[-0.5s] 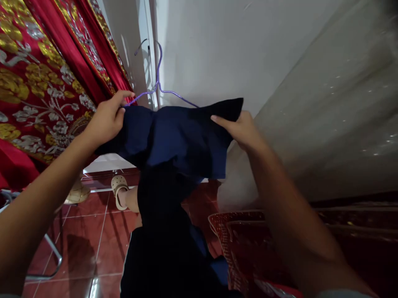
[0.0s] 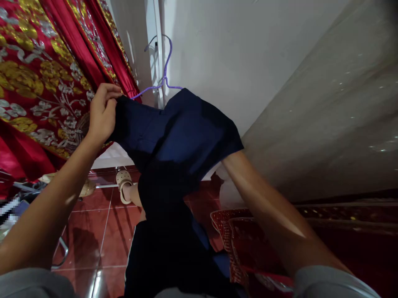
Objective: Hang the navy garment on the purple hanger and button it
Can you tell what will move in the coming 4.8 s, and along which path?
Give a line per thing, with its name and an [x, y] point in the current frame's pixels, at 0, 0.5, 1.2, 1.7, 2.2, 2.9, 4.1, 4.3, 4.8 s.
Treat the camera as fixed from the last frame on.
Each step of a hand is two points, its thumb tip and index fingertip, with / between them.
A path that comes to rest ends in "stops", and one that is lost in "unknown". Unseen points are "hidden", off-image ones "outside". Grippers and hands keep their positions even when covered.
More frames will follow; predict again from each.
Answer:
navy dress: [168, 170] [172, 164] [147, 183] [159, 169] [165, 175] [156, 177] [161, 176] [157, 173] [161, 173]
purple wire hanger: [164, 95] [174, 63] [117, 136] [157, 104] stops
left hand: [122, 93]/[121, 94] [145, 72]/[148, 53] [96, 81]/[93, 83] [126, 148]/[116, 147] [145, 152]/[144, 172] [145, 185]/[150, 183] [165, 190]/[166, 191] [161, 187]/[162, 189] [151, 188]/[151, 187]

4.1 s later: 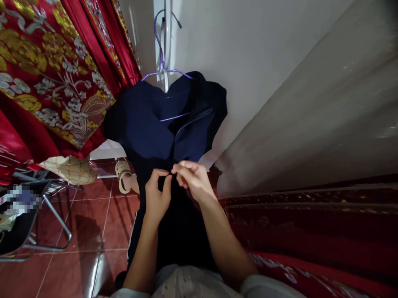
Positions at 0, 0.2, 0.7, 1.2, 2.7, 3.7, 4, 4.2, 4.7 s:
navy dress: [165, 161] [160, 160] [165, 158] [160, 160] [162, 159] [158, 160] [166, 166] [167, 178] [157, 189]
left hand: [168, 175]/[169, 176] [164, 173]/[165, 175] [155, 173]/[155, 172] [159, 174]/[161, 172] [180, 84]/[169, 96] [85, 42]/[92, 58] [121, 133]/[117, 142] [140, 143]/[140, 148] [153, 131]/[168, 149]
right hand: [171, 163]/[172, 173] [187, 99]/[188, 116] [160, 169]/[161, 168] [163, 166]/[166, 170] [183, 75]/[183, 81] [170, 145]/[168, 150] [174, 167]/[175, 168] [161, 174]/[164, 166] [155, 147]/[151, 150]

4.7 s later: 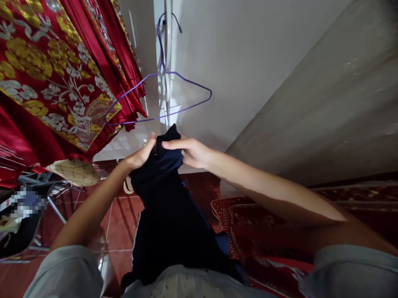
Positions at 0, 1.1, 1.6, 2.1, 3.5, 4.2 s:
navy dress: [162, 190] [164, 176] [174, 162] [172, 161] [153, 187] [163, 165]
purple wire hanger: [162, 94] [173, 90] [166, 81] [161, 79] [146, 139] [178, 87]
left hand: [156, 132]/[171, 150] [136, 105]/[140, 101] [122, 82]/[120, 88] [133, 87]/[127, 95] [198, 115]/[194, 89] [108, 138]/[116, 132]
right hand: [160, 149]/[155, 151] [190, 114]/[193, 116] unknown

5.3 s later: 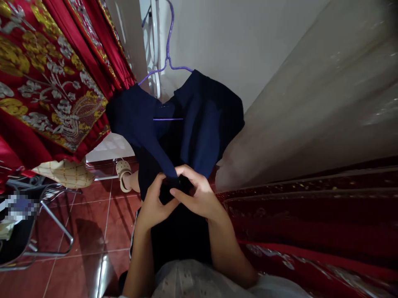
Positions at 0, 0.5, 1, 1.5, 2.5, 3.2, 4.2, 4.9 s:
navy dress: [174, 161] [165, 156] [162, 160] [161, 160] [160, 155] [161, 154] [167, 187] [160, 177]
left hand: [178, 192]/[174, 177] [172, 182]/[171, 180] [170, 181]/[169, 181] [171, 179]/[172, 176] [175, 175]/[177, 172] [132, 101]/[134, 106] [160, 155]/[157, 163] [115, 138]/[116, 143]
right hand: [172, 188]/[168, 178] [175, 176]/[180, 171] [176, 176]/[170, 170] [175, 175]/[169, 172] [184, 83]/[190, 80] [173, 142]/[180, 143] [169, 157]/[172, 156] [184, 110]/[195, 116]

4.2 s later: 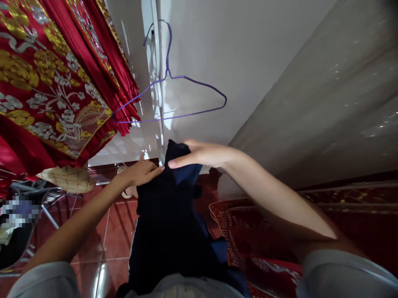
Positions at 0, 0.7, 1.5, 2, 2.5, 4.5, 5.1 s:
navy dress: [167, 195] [161, 184] [168, 165] [165, 164] [169, 161] [166, 176] [174, 157]
purple wire hanger: [169, 95] [169, 95] [164, 90] [163, 85] [164, 84] [160, 75] [159, 81]
left hand: [161, 162]/[158, 169] [117, 144]/[118, 149] [123, 94]/[125, 99] [137, 88]/[135, 86] [126, 99]/[131, 91] [122, 96]/[126, 97] [124, 99]/[128, 103]
right hand: [169, 165]/[172, 164] [185, 118]/[196, 124] [221, 98]/[219, 104] unknown

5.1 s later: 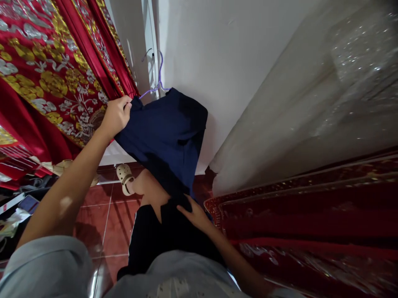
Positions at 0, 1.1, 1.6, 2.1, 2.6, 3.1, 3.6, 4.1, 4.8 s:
navy dress: [171, 153] [157, 172] [154, 171] [157, 161] [158, 164] [156, 170] [145, 179] [152, 145] [160, 158]
purple wire hanger: [159, 93] [159, 93] [159, 92] [168, 74] [188, 88] [142, 104] [121, 146] [165, 101] [165, 101]
left hand: [130, 105]/[133, 108] [130, 109]/[134, 105] [114, 112]/[118, 108] [145, 112]/[148, 103] [111, 116]/[110, 117] [147, 132]/[140, 110] [114, 150]/[122, 150] [145, 155]/[156, 142] [166, 156]/[163, 139]
right hand: [180, 203]/[182, 193] [199, 129]/[219, 106] [194, 102]/[192, 106] [218, 84]/[216, 95] [237, 110]/[238, 126] [185, 150]/[181, 159] [186, 136]/[179, 138] [224, 70]/[216, 74] unknown

